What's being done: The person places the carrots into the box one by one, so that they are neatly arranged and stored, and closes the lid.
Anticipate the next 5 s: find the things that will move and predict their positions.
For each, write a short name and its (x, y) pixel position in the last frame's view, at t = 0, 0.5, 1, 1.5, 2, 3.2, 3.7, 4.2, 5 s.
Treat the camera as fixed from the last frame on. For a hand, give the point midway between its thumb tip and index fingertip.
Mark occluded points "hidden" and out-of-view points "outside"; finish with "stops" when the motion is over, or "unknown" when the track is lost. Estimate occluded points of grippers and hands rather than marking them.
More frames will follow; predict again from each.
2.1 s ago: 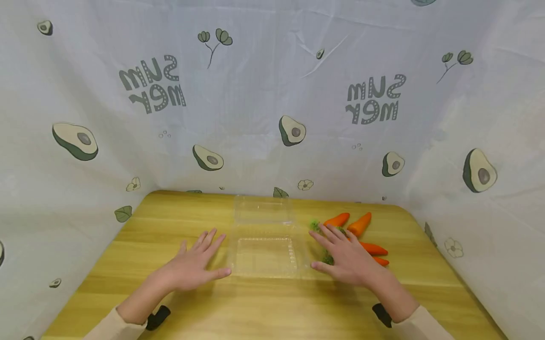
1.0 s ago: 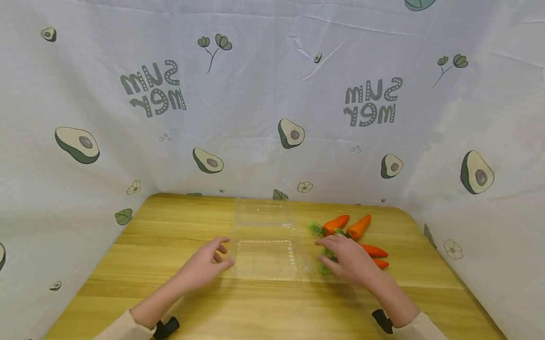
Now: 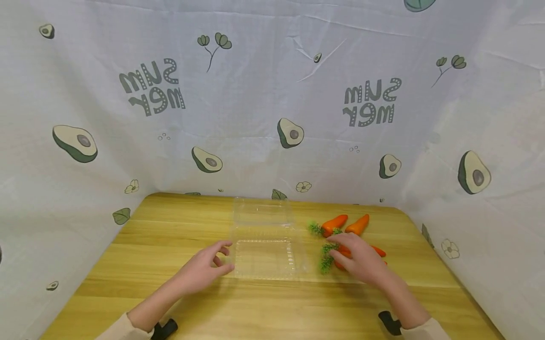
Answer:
long orange carrot with green leaves: (342, 263) (342, 263) (342, 263) (342, 263) (342, 263) (342, 263) (357, 264) (356, 259) (355, 259)
right hand: (338, 249) (343, 247) (352, 241) (362, 234) (370, 233) (377, 256) (375, 266) (375, 263) (373, 260)

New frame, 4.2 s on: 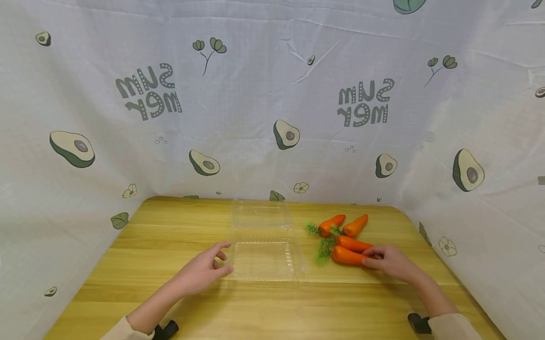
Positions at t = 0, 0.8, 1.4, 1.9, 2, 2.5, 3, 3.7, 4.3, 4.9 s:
long orange carrot with green leaves: (352, 257) (351, 257) (351, 261) (350, 269) (350, 271) (345, 278) (338, 279) (337, 280) (336, 281) (326, 276)
long orange carrot with green leaves: (356, 246) (356, 246) (356, 246) (356, 246) (356, 246) (356, 246) (356, 246) (356, 246) (356, 246) (382, 249)
right hand: (373, 262) (370, 258) (369, 268) (366, 278) (367, 279) (364, 282) (359, 283) (344, 257) (342, 265) (343, 267)

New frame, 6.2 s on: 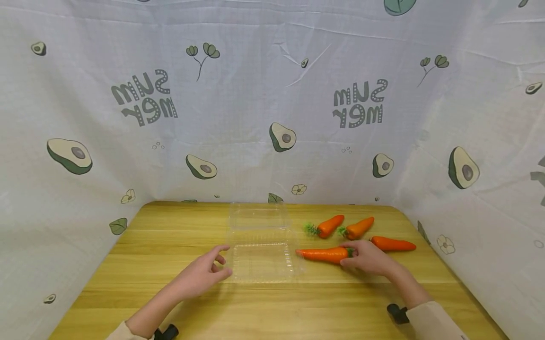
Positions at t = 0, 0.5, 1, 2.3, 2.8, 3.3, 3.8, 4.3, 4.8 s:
long orange carrot with green leaves: (325, 255) (326, 259) (325, 258) (326, 259) (325, 259) (326, 259) (327, 252) (328, 247) (329, 242)
right hand: (349, 256) (351, 257) (350, 257) (351, 258) (351, 259) (353, 258) (354, 252) (354, 248) (357, 243)

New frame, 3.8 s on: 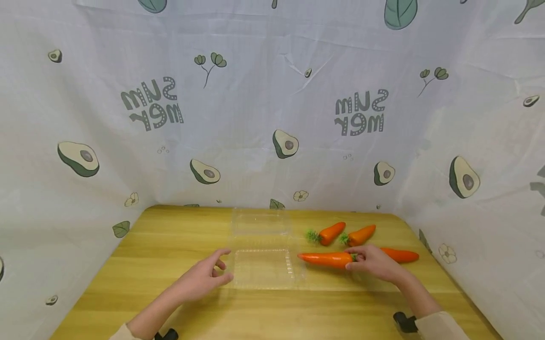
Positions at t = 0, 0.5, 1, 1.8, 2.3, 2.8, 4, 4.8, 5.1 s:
long orange carrot with green leaves: (328, 260) (330, 254) (331, 250) (327, 242) (323, 239) (317, 237) (302, 238) (288, 241) (283, 242)
right hand: (355, 260) (355, 256) (359, 251) (355, 242) (351, 239) (344, 238) (329, 239) (315, 240) (310, 241)

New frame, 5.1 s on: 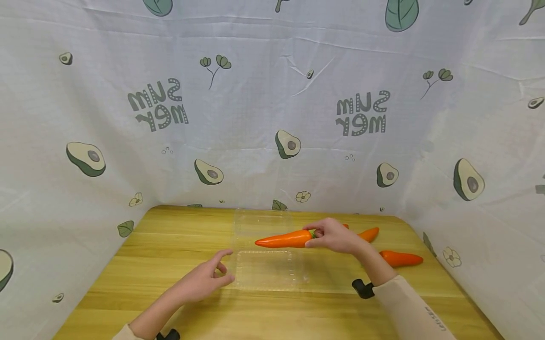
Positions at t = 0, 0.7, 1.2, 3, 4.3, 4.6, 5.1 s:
long orange carrot with green leaves: (286, 241) (277, 243) (271, 245) (262, 256) stops
right hand: (312, 240) (302, 242) (297, 244) (286, 255) (289, 260) (290, 260) (285, 257)

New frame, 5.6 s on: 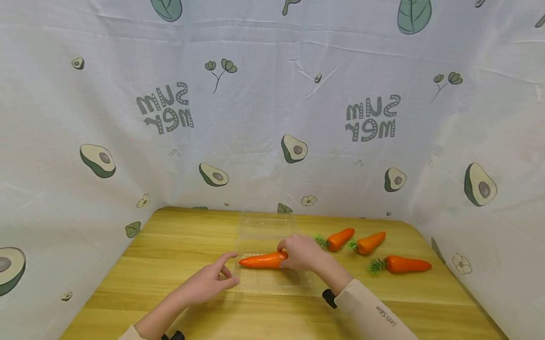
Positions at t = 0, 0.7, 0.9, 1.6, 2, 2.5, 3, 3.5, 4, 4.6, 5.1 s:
right hand: (290, 263) (292, 261) (292, 259) (293, 257) (293, 256) (293, 258) (292, 260) (293, 263) (299, 263) (308, 261) (322, 259)

